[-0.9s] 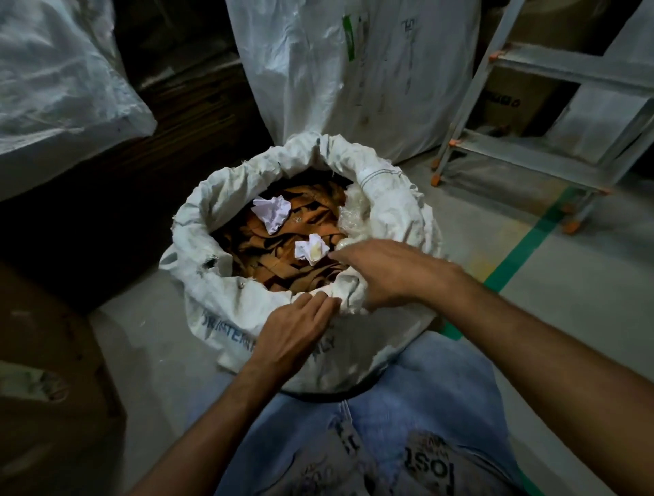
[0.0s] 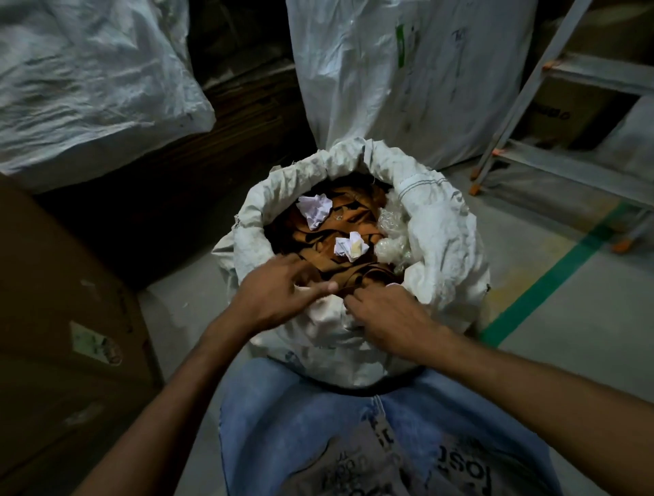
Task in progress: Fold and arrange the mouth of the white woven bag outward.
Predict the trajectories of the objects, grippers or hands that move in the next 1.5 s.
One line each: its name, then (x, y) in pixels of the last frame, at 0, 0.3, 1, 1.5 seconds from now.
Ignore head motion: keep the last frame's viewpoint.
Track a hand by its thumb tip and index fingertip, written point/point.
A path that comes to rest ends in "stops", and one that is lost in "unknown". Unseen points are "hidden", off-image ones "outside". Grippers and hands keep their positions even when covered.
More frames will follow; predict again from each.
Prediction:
white woven bag filled with brown scraps: (353, 261) (352, 259) (365, 298) (356, 273)
left hand: (330, 289)/(316, 278) (305, 326)/(308, 275) (310, 343)/(307, 307) (287, 348)/(303, 314)
right hand: (374, 326)/(363, 315) (359, 322)/(347, 295) (370, 349)/(363, 318) (372, 318)/(361, 322)

